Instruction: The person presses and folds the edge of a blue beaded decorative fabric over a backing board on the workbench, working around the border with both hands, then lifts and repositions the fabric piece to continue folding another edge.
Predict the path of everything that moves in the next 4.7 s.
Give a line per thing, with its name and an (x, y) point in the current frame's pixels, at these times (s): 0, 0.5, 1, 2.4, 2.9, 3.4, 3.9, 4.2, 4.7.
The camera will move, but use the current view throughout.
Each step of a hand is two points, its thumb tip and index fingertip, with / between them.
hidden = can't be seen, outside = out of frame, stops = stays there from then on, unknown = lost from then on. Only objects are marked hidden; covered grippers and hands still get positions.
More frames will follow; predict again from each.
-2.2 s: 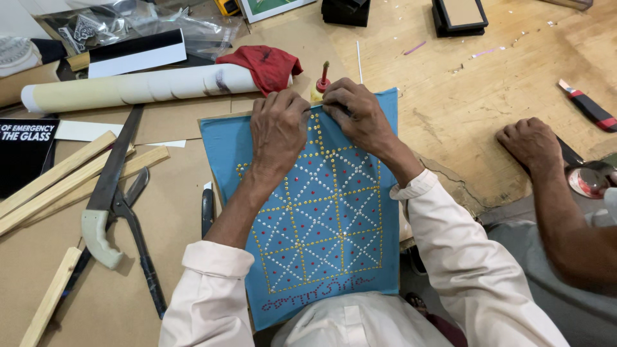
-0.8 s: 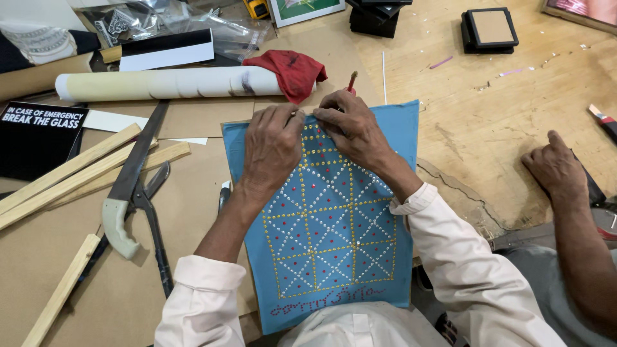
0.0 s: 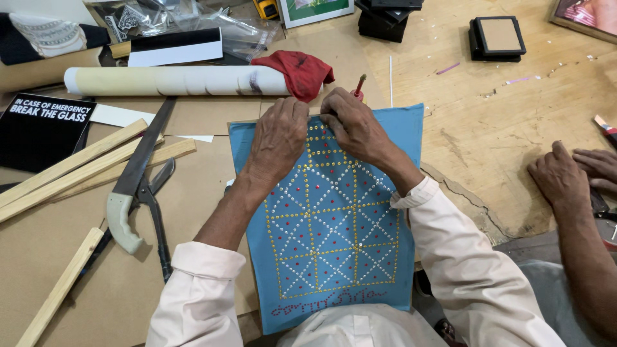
blue beaded fabric on backing board: (332, 222) (333, 221) (329, 220) (319, 215) (317, 211) (315, 210) (312, 208) (309, 208) (314, 206)
left hand: (301, 119)/(301, 117) (305, 112)/(299, 95) (275, 122)/(271, 114) (250, 88)/(247, 88) (236, 126)/(234, 118) (233, 120)/(229, 120) (224, 126)/(209, 108) (216, 125)/(212, 121) (214, 118)/(208, 122)
right hand: (326, 119)/(328, 113) (323, 111)/(322, 93) (299, 123)/(295, 108) (264, 117)/(258, 99) (259, 125)/(248, 115) (249, 117)/(251, 112) (243, 114)/(243, 108) (240, 120)/(238, 113) (240, 121)/(240, 115)

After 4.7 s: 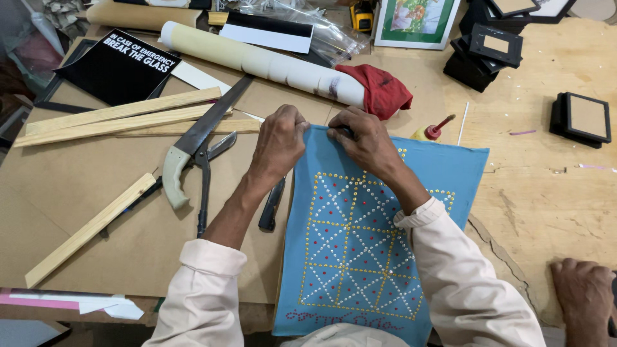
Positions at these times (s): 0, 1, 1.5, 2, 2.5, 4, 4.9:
blue beaded fabric on backing board: (373, 236) (371, 238) (414, 230) (514, 230) (388, 268) (405, 263) (397, 260)
left hand: (306, 122)/(299, 123) (306, 116)/(305, 136) (375, 186)/(357, 155) (485, 194)/(481, 139) (432, 237)/(442, 212) (485, 230)/(483, 229) (488, 222)/(481, 215)
right hand: (331, 134)/(333, 127) (331, 133)/(335, 129) (465, 110)/(465, 110) outside (535, 280)/(525, 279) (499, 240)/(504, 238) (485, 235)/(498, 219)

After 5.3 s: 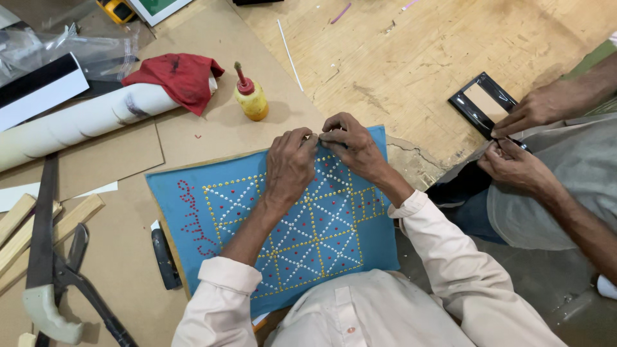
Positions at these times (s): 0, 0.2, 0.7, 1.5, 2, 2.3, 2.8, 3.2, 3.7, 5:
left hand: (315, 149)/(316, 138) (311, 149)/(314, 144) (305, 145)/(309, 141) (312, 146)/(314, 140) (308, 151)/(308, 143) (308, 145)/(308, 141) (313, 135)/(303, 126) (310, 139)/(302, 139) (289, 152)/(291, 138) (298, 142)/(291, 141)
right hand: (326, 146)/(322, 138) (326, 145)/(323, 139) (325, 140)/(326, 134) (330, 145)/(322, 138) (325, 143)/(323, 135) (324, 140)/(323, 134) (325, 127)/(320, 124) (323, 131)/(319, 123) (308, 149)/(299, 138) (302, 137)/(303, 131)

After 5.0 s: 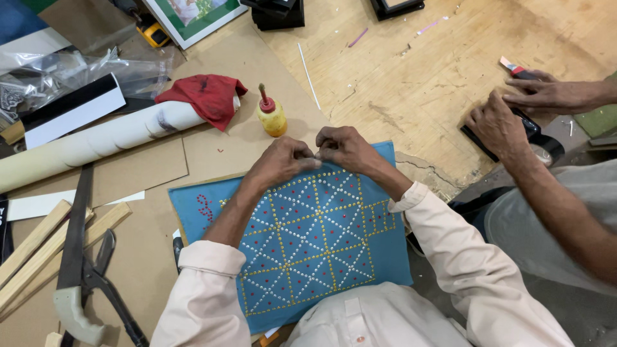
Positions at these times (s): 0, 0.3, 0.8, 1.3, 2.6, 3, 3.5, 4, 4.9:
blue beaded fabric on backing board: (297, 236) (293, 238) (295, 235) (293, 236) (279, 243) stops
left hand: (316, 160)/(309, 159) (314, 155)/(303, 161) (324, 156)/(310, 159) (313, 155)/(295, 166) (250, 182)/(251, 172) (253, 180)/(252, 172) (246, 179)/(245, 167) (245, 180)/(247, 171) (250, 177)/(247, 173)
right hand: (319, 155)/(320, 149) (330, 146)/(327, 142) (331, 141)/(334, 146) (324, 154)/(329, 153) (272, 179)/(262, 168) (271, 178)/(268, 168) (272, 178)/(263, 158) (273, 175)/(261, 166) (267, 169)/(263, 165)

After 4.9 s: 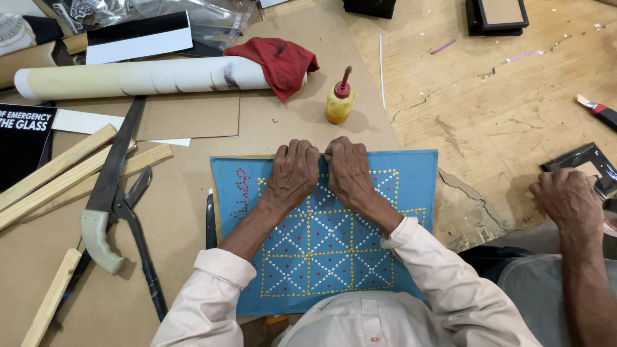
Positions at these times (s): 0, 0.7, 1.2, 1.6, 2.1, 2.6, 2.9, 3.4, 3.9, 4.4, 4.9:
blue beaded fabric on backing board: (323, 234) (400, 188) (322, 225) (314, 231) stops
right hand: (329, 159)/(329, 153) (319, 149)/(324, 141) (329, 152)/(326, 134) (298, 163)/(294, 149) (298, 158)/(299, 153) (297, 152)/(302, 146) (298, 145)/(299, 144) (294, 150)/(300, 148) (277, 159)/(271, 145) (274, 160)/(273, 154) (273, 153)/(278, 141)

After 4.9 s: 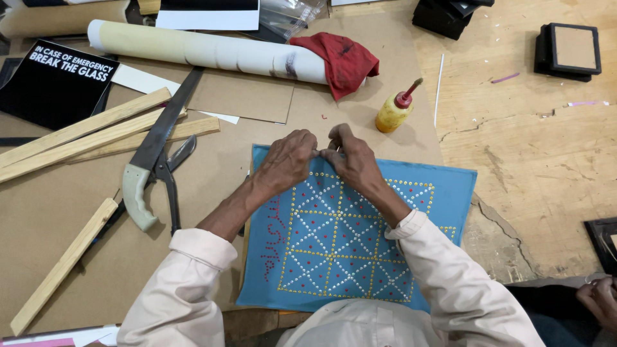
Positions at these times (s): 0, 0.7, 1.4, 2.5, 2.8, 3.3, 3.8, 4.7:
blue beaded fabric on backing board: (350, 237) (348, 235) (344, 233) (341, 232) (342, 233) (344, 238) (361, 251) (394, 285)
left hand: (313, 151)/(310, 147) (313, 146)/(309, 140) (289, 156)/(290, 149) (289, 141)/(282, 146) (288, 152)/(276, 150) (289, 151)/(271, 154) (260, 102)/(266, 124) (413, 219)/(417, 187)
right hand: (325, 153)/(333, 142) (319, 148)/(319, 148) (305, 160)/(301, 150) (295, 152)/(296, 145) (295, 143)/(299, 146) (297, 145)/(304, 148) (356, 146)/(360, 147) (511, 228)/(505, 226)

